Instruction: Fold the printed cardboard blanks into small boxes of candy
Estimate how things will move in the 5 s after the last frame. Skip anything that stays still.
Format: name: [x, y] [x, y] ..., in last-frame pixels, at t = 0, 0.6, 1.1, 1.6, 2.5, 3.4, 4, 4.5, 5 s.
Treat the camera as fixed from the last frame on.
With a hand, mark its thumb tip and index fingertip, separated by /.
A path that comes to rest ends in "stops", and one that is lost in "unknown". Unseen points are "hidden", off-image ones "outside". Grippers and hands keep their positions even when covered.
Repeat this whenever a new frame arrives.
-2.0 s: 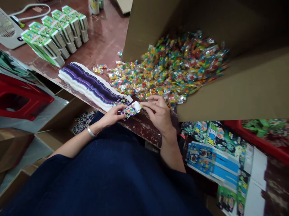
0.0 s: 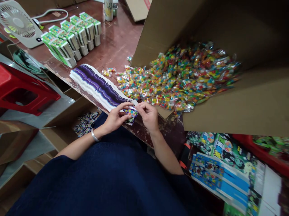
purple printed candy box: [130, 106] [130, 106] [133, 108] [133, 115] [136, 109] [141, 109] [143, 119] [142, 114] [139, 119]
left hand: [131, 116]/[132, 105] [107, 113]/[110, 106] [125, 113]/[128, 107] [130, 116]/[131, 116] [138, 119]/[138, 103] [143, 117]/[140, 109] [142, 118]/[142, 113] [138, 110]/[130, 100] [136, 115]/[132, 104]
right hand: [135, 106]/[136, 110] [139, 105]/[139, 103] [142, 103]/[142, 105] [143, 106]/[143, 108] [136, 109]/[139, 108] [143, 110]/[144, 112] [138, 117]/[143, 116] [140, 108]/[142, 106] [138, 108]/[138, 106]

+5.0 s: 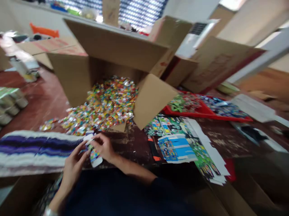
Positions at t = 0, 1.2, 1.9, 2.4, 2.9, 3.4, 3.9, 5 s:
purple printed candy box: [93, 153] [85, 158] [89, 150] [89, 147] [90, 147] [90, 152] [90, 152] hidden
purple printed candy box: [70, 147] [70, 147] [70, 147] [70, 147] [70, 147] [70, 147] [70, 147] [85, 146]
left hand: [92, 150]/[87, 141] [85, 156]/[86, 147] [86, 158]/[87, 151] [87, 154]/[87, 149] [91, 152]/[87, 142] [92, 153]/[85, 146] [90, 155]/[85, 143] [96, 150]/[90, 143]
right hand: [90, 143]/[92, 140] [85, 151]/[87, 150] [106, 131]/[104, 130] [107, 127]/[108, 128] [93, 139]/[92, 138] [91, 143]/[94, 140] [88, 142]/[93, 143] [90, 138]/[98, 139]

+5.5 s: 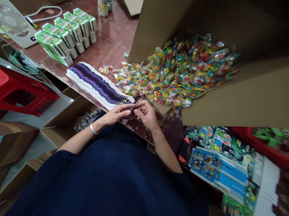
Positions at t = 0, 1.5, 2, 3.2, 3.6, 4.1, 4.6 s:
purple printed candy box: [133, 110] [131, 110] [128, 114] [126, 106] [125, 108] [131, 109] [130, 111]
clear packet of colorful candy: hidden hidden hidden [144, 101] [144, 102] [136, 103] hidden
left hand: [132, 112]/[139, 107] [130, 111]/[129, 100] [128, 111]/[125, 103] [124, 114]/[125, 103] [125, 114]/[126, 107] [129, 113]/[130, 108] [131, 113]/[129, 104]
right hand: [134, 111]/[136, 107] [134, 106]/[136, 101] [133, 105]/[135, 106] [148, 103]/[148, 100] [142, 101]/[142, 101] [138, 99]/[139, 102] [135, 107]/[135, 101]

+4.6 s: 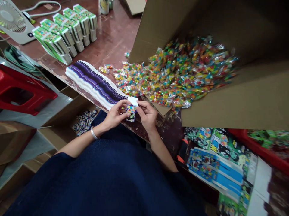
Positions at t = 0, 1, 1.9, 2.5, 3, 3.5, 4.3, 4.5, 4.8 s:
purple printed candy box: [127, 101] [127, 101] [127, 101] [127, 101] [127, 101] [127, 101] [131, 109] [129, 117] [126, 111]
left hand: [132, 114]/[130, 105] [129, 116]/[132, 102] [130, 112]/[129, 101] [131, 114]/[126, 104] [129, 115]/[130, 102] [100, 116]/[104, 112] [129, 115]/[127, 114] [129, 115]/[130, 113] [128, 111]/[134, 107]
right hand: [135, 108]/[136, 102] [134, 103]/[136, 107] [134, 110]/[134, 103] [134, 108]/[136, 106] [134, 104]/[135, 108] [136, 104]/[135, 102] [138, 103]/[139, 105] [139, 103]/[140, 105] [130, 111]/[130, 102]

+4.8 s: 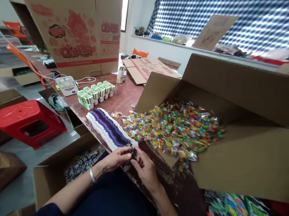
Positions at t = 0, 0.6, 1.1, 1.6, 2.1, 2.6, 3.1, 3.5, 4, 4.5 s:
purple printed candy box: [131, 156] [132, 158] [134, 154] [135, 160] [132, 162] [131, 164] [132, 164] [132, 166] [133, 167] [132, 170]
left hand: [133, 157]/[138, 153] [131, 158]/[139, 154] [135, 156]/[133, 159] [136, 159]/[136, 148] [133, 159]/[130, 149] [133, 164]/[132, 150] [133, 162]/[136, 154] [133, 165]/[136, 155] [135, 167]/[135, 158] [134, 169]/[133, 159]
right hand: [134, 157]/[134, 147] [133, 161]/[133, 152] [137, 158]/[139, 153] [139, 152]/[141, 148] [137, 153]/[138, 154] [135, 151]/[138, 154] [137, 156]/[138, 158] [135, 156]/[138, 160] [138, 157]/[140, 159] [136, 160]/[139, 163]

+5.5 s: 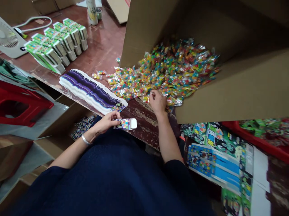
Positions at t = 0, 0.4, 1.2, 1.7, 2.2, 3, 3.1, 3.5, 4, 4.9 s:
purple printed candy box: [126, 124] [129, 117] [127, 114] [126, 118] [125, 116] [98, 119] [89, 121] hidden hidden hidden
purple printed candy box: [118, 107] [118, 107] [118, 107] [118, 107] [118, 107] [118, 107] [118, 107] [116, 108] [118, 117] [111, 117]
clear packet of colorful candy: [149, 97] [140, 103] hidden hidden hidden hidden hidden hidden hidden hidden
left hand: [122, 124]/[120, 119] [127, 122]/[125, 118] [124, 118]/[124, 111] [128, 120]/[125, 112] [125, 119]/[122, 109] [100, 122]/[103, 117] [95, 120]/[99, 116] [115, 113]/[116, 105] [124, 121]/[123, 119] [123, 121]/[128, 117]
right hand: [151, 94]/[150, 92] [144, 102]/[143, 98] [134, 109]/[131, 110] [129, 112]/[129, 112] [127, 110]/[130, 110] [129, 108]/[127, 106] [128, 106]/[127, 104] [125, 106]/[126, 106] [132, 108]/[133, 108] [124, 122]/[128, 116]

